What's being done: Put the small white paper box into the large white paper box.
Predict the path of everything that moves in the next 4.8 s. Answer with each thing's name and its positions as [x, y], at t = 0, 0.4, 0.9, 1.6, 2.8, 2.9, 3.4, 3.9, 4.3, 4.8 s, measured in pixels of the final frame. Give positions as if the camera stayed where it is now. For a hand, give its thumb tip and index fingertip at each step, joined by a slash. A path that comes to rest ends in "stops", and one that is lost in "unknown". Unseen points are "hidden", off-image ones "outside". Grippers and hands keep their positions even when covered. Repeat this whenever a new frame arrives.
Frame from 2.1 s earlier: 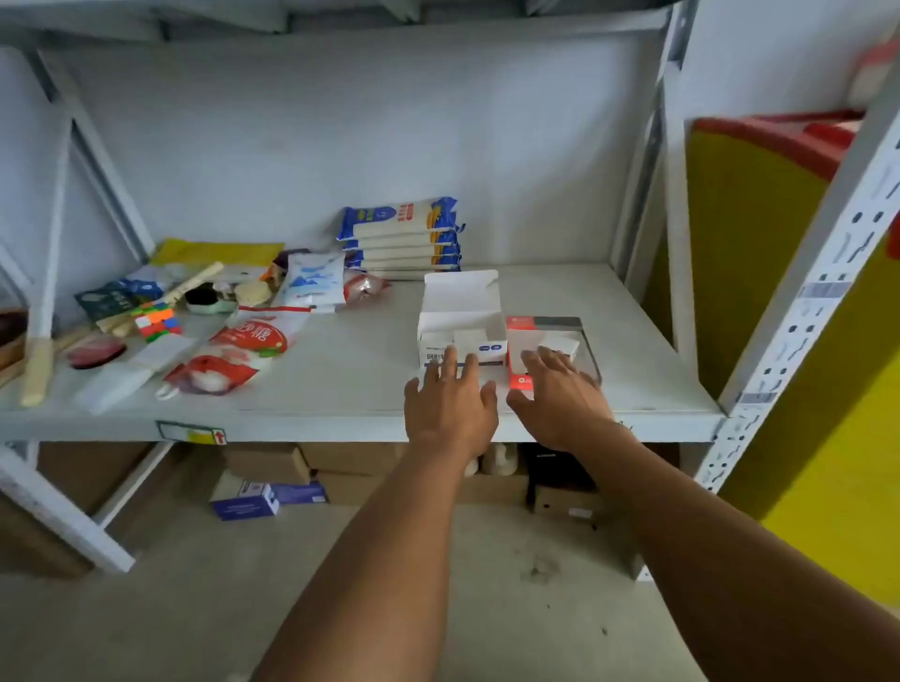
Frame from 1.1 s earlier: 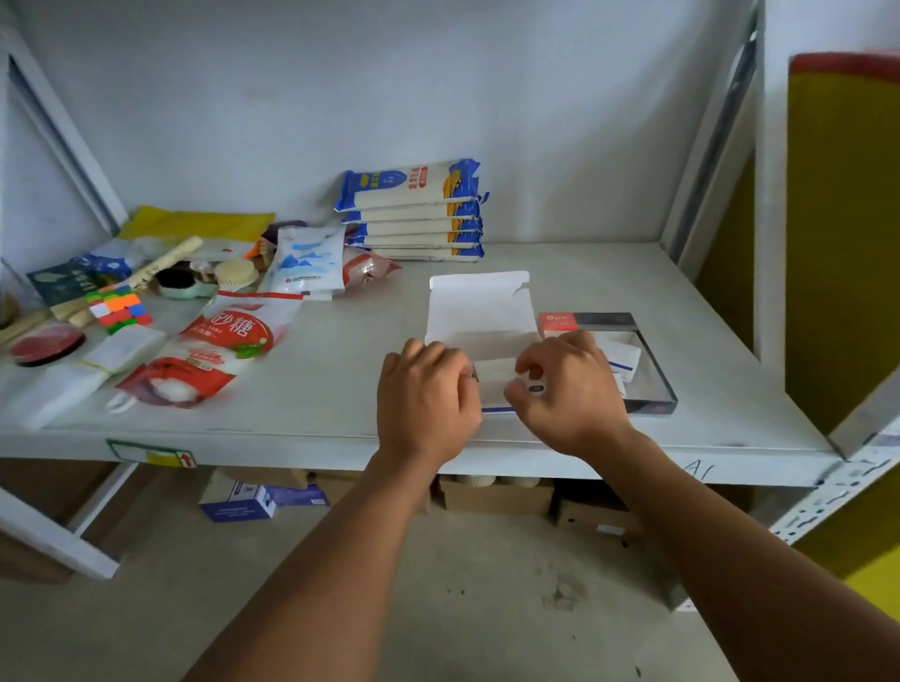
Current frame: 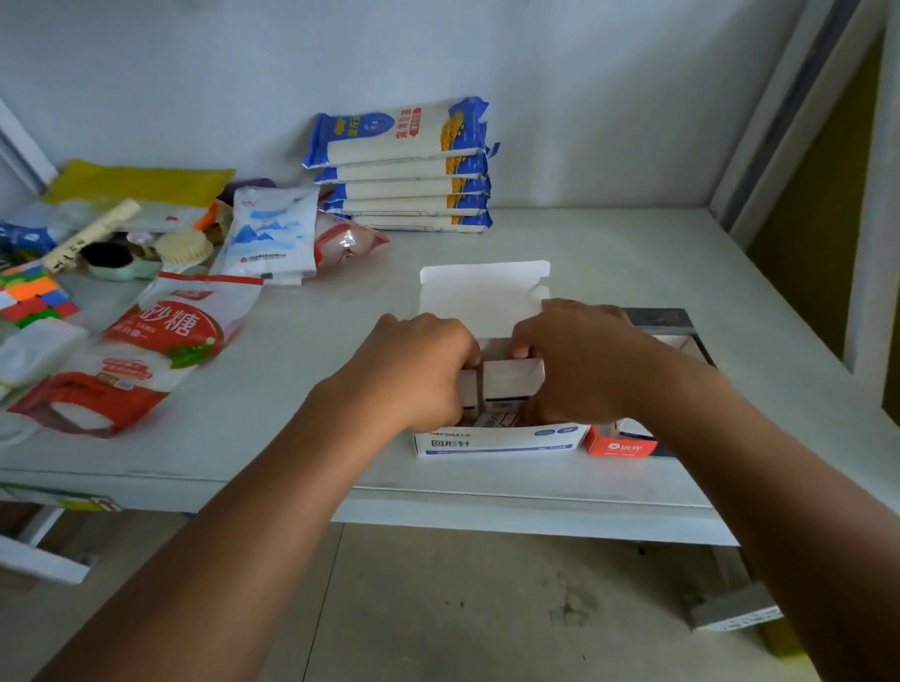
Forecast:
small white paper clip box: [512, 380] [513, 364] [528, 360] [520, 379] [523, 393] [523, 393] [531, 379] [535, 352] [524, 354] [522, 365]
small white paper clip box: [464, 388] [470, 385] hidden hidden [448, 400] stops
left hand: [449, 399]/[472, 378] [472, 404]/[493, 361] [478, 397]/[491, 372] [479, 398]/[485, 378] [506, 384]/[513, 348] [474, 368]/[500, 350] [489, 376]/[522, 363] [552, 372]/[534, 322] [529, 322]/[508, 292] [530, 324]/[521, 296]
right hand: [518, 401]/[506, 355] [516, 395]/[498, 339] [521, 381]/[497, 332] [533, 390]/[494, 363] [552, 406]/[515, 354] [569, 381]/[533, 348] [525, 389]/[529, 363] [506, 400]/[515, 307] [532, 374]/[518, 322] [522, 373]/[504, 323]

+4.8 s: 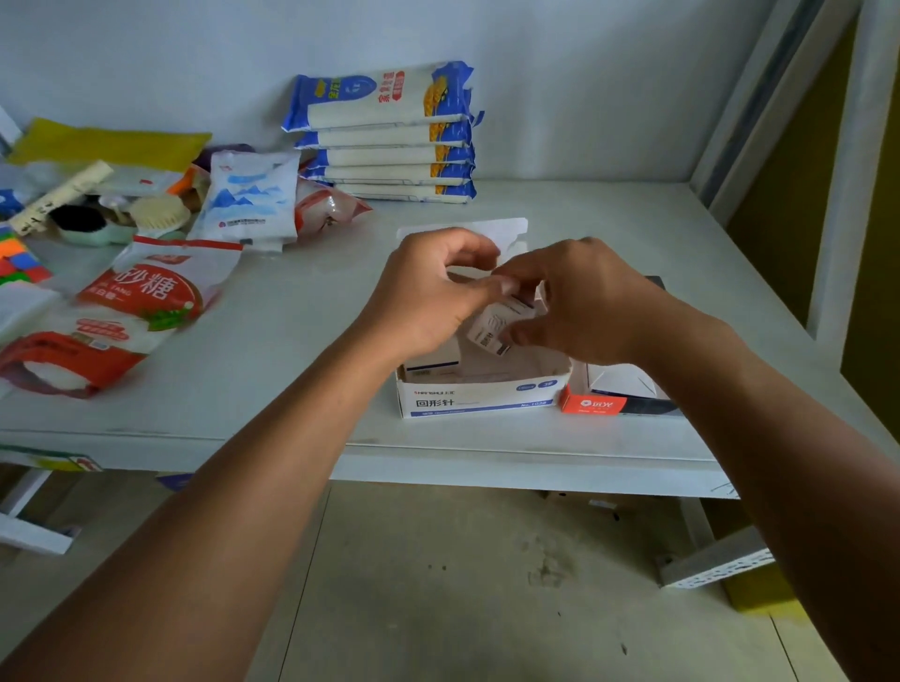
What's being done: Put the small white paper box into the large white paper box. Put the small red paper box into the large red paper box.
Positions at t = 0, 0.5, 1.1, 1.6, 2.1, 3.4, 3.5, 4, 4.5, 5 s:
small white paper clip box: [499, 325] [492, 341] [485, 338] [445, 308] [464, 297] [462, 336] [464, 338] [475, 350] stops
small white paper clip box: [432, 356] [438, 348] [444, 339] hidden hidden [424, 339] [426, 340] [424, 344] stops
small red staple box: [477, 372] [477, 372] [477, 372] [477, 372] [477, 372] [477, 372] [477, 372] [455, 374] [479, 326] [499, 312]
left hand: [508, 285]/[500, 257] [464, 355]/[472, 335] [422, 340]/[440, 325] [444, 343]/[448, 294] [428, 314]/[451, 256] [427, 354]/[438, 323] [423, 348]/[432, 338] [437, 365]/[438, 368] [480, 297]/[452, 343] [511, 348]/[509, 307]
right hand: [499, 332]/[483, 285] [498, 352]/[522, 326] [496, 350]/[507, 306] [440, 343]/[439, 289] [426, 333]/[461, 274] [495, 339]/[471, 313] [494, 341]/[477, 323] [449, 360]/[484, 344] [483, 326]/[490, 312] [513, 337]/[523, 298]

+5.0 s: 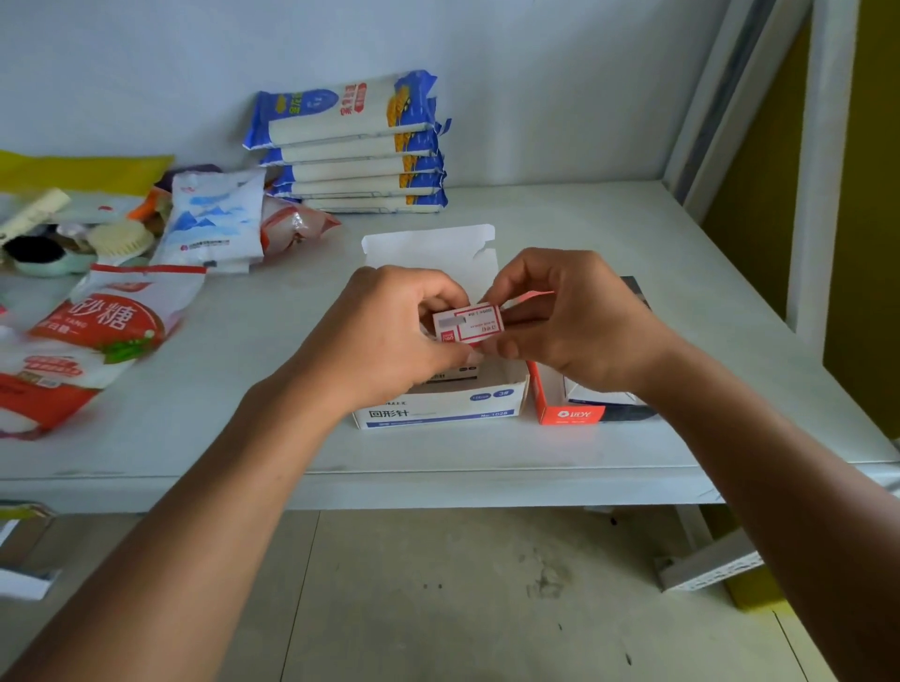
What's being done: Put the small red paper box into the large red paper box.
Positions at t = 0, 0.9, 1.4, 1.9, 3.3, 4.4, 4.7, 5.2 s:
small white paper clip box: hidden [621, 301] [446, 321] [419, 306] [380, 379] hidden hidden hidden
small white paper clip box: [600, 391] [600, 391] hidden hidden hidden [572, 386] [571, 394] [562, 332]
small red staple box: [468, 323] [565, 304] stops
left hand: [481, 361]/[476, 318] [504, 323]/[510, 312] [430, 309]/[444, 306] [409, 310]/[404, 287] [370, 337]/[355, 324] [483, 316]/[486, 335] [474, 311]/[478, 333] [464, 308]/[465, 346]
right hand: [481, 350]/[490, 309] [602, 318]/[604, 277] [460, 367]/[464, 303] [439, 342]/[435, 282] [392, 396]/[407, 372] [532, 364]/[570, 365] [509, 381]/[559, 365] [588, 358]/[562, 303]

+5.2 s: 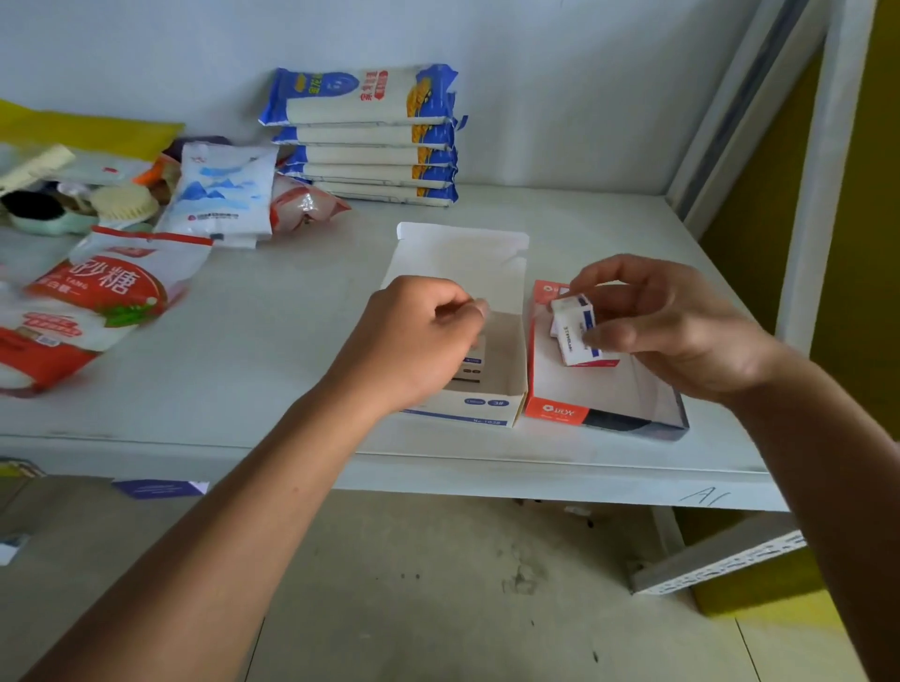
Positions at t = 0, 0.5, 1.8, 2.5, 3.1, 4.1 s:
large white paper box with lid: [447, 366] [444, 368] [445, 371] [439, 368] [437, 362] [426, 360]
small white paper clip box: [575, 329] [499, 312] [455, 378] [455, 378] hidden hidden
small red staple box: [573, 304] [573, 304] [573, 304] [573, 304] [575, 312] [570, 330]
left hand: [477, 300]/[473, 338] [484, 316]/[489, 295] [420, 305]/[423, 322] [447, 346]/[452, 350] [473, 366]/[445, 360] [533, 329]/[546, 320]
right hand: [596, 357]/[572, 304] [492, 370]/[492, 288] [465, 378]/[463, 356] [484, 351]/[456, 334] [611, 306]/[598, 300] [571, 346]/[579, 319]

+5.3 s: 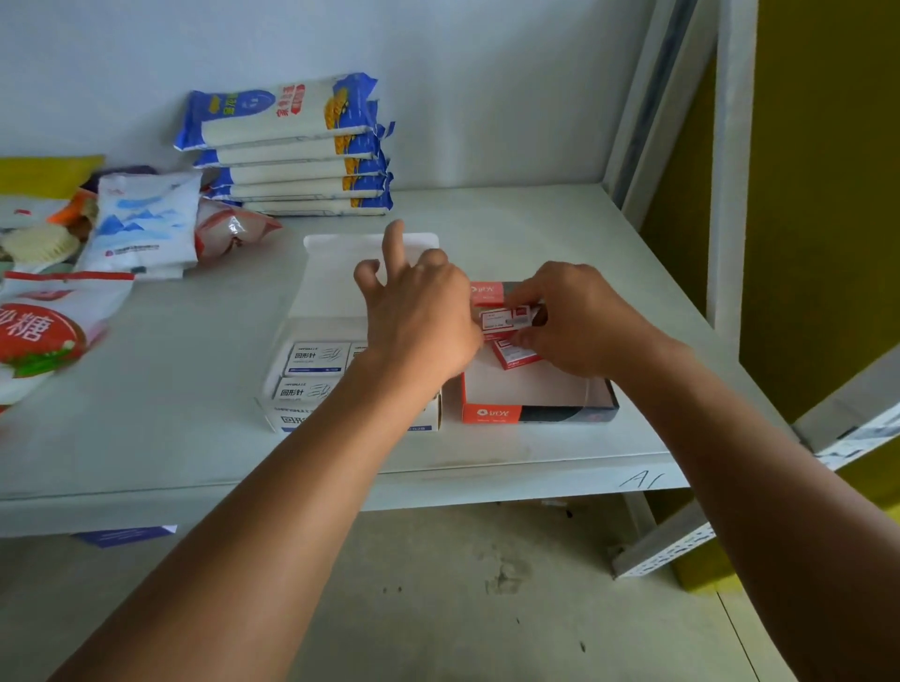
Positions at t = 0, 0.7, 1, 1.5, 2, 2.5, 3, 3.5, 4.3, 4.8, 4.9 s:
large red and black paper box: [536, 354] [528, 350] [525, 351] [521, 358] [523, 358] [531, 356] [535, 352] [531, 355] [529, 354] [517, 349] [515, 348]
small red staple box: [505, 321] [488, 323] [487, 325] [487, 333] [488, 333] [483, 330] [485, 327] [486, 330] [478, 328] [458, 331] [458, 331]
small red staple box: [516, 352] [514, 344] [525, 341] [534, 323] [526, 332] [525, 329] [522, 344] [533, 358] [525, 328] [515, 328] [513, 327]
left hand: [461, 316]/[456, 313] [457, 356]/[467, 341] [444, 360]/[470, 340] [444, 364]/[473, 344] [448, 369]/[472, 348] [472, 357]/[475, 335] [466, 361]/[465, 329] [463, 365]/[467, 339] [468, 320]/[469, 310] [432, 324]/[391, 392] [434, 318]/[396, 389]
right hand: [512, 329]/[498, 304] [513, 356]/[504, 320] [531, 351]/[507, 322] [532, 325]/[516, 292] [523, 339]/[513, 317] [527, 326]/[521, 309] [506, 342]/[521, 312] [534, 361]/[503, 325] [527, 332]/[529, 308] stops

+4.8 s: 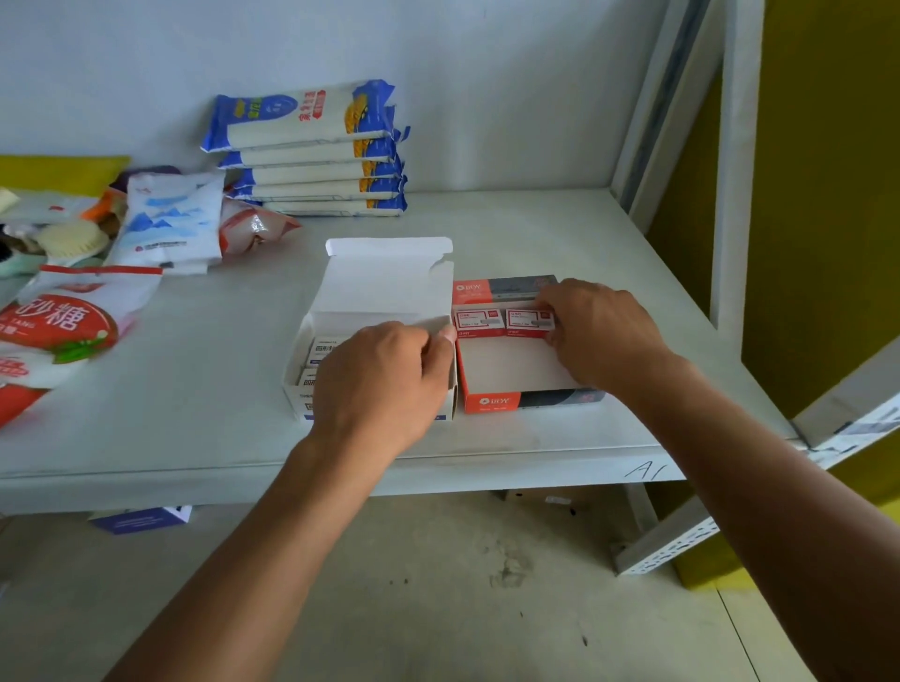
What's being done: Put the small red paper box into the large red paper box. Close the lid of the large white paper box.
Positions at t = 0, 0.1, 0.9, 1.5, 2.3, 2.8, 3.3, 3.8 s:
large white paper box with lid: [371, 366] [371, 366] [371, 366] [371, 366] [385, 354] [390, 361] [384, 347] [398, 316]
left hand: [450, 319]/[412, 381] [452, 313]/[415, 379] [485, 336]/[425, 386] [442, 313]/[417, 347] [266, 275]/[306, 279] [330, 340]/[352, 324] [375, 360]/[363, 328] [392, 338]/[369, 299]
right hand: [539, 328]/[535, 304] [537, 326]/[541, 301] [560, 333]/[545, 322] [504, 336]/[497, 311] [428, 249]/[431, 247] [434, 364]/[428, 338] [435, 377]/[450, 314] [447, 415]/[467, 387]

